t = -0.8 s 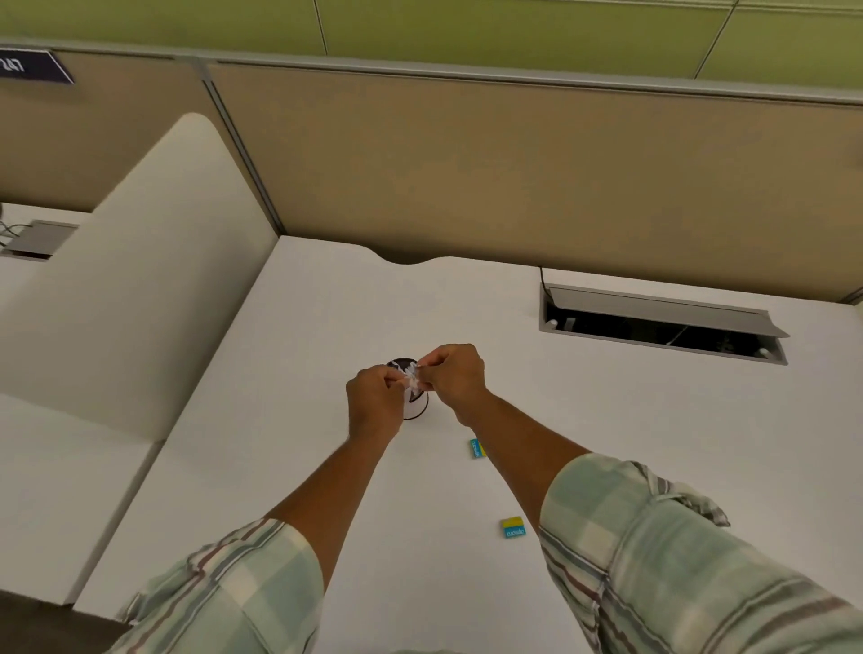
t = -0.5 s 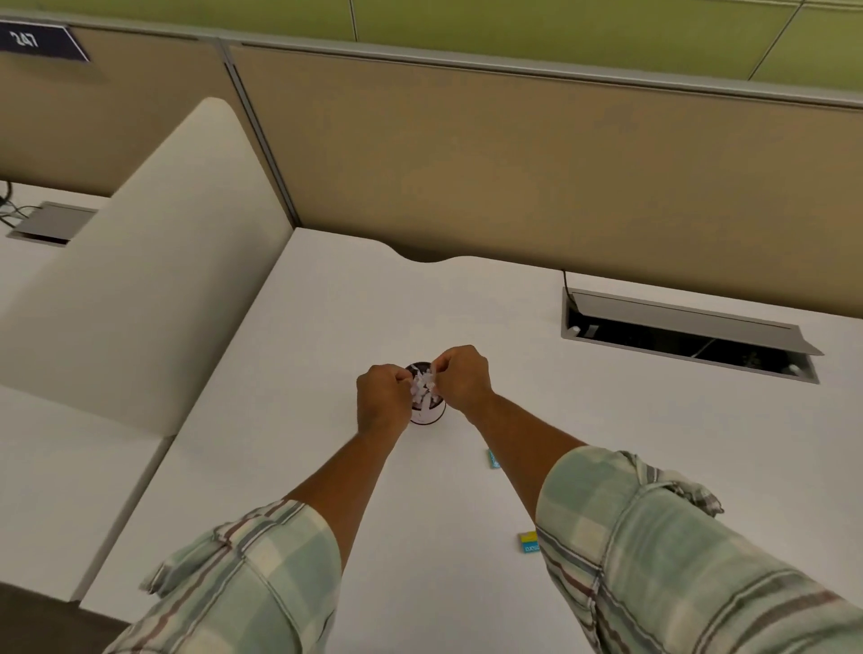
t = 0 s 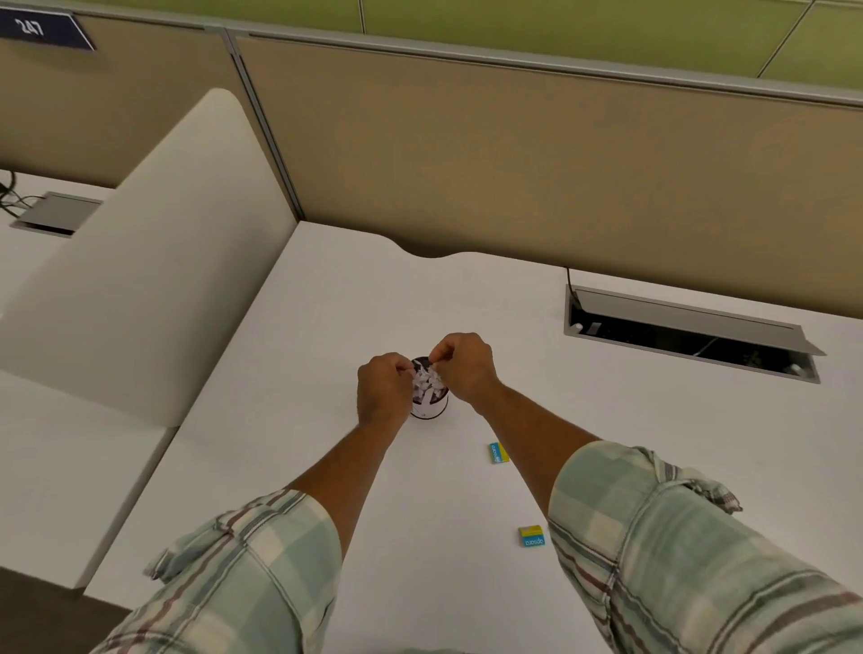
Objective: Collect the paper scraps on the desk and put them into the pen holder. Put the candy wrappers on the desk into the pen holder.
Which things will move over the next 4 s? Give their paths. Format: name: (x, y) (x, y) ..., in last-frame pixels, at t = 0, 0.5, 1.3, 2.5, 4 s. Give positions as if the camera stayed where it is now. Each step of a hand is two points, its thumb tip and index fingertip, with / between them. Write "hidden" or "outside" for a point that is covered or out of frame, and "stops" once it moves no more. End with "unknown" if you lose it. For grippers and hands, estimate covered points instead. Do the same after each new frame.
blue and yellow candy wrapper: (531, 537) (531, 537) (537, 537) (518, 463) (425, 384)
blue and yellow candy wrapper: (498, 453) (498, 453) (498, 453) hidden (421, 374)
left hand: (404, 375)/(413, 373) (471, 385)/(469, 398) (543, 548)/(527, 524) (520, 473)/(512, 466) (415, 379)/(414, 374)
right hand: (444, 369)/(435, 365) (508, 373)/(511, 381) (557, 532)/(557, 520) (617, 524)/(602, 519) (452, 376)/(447, 377)

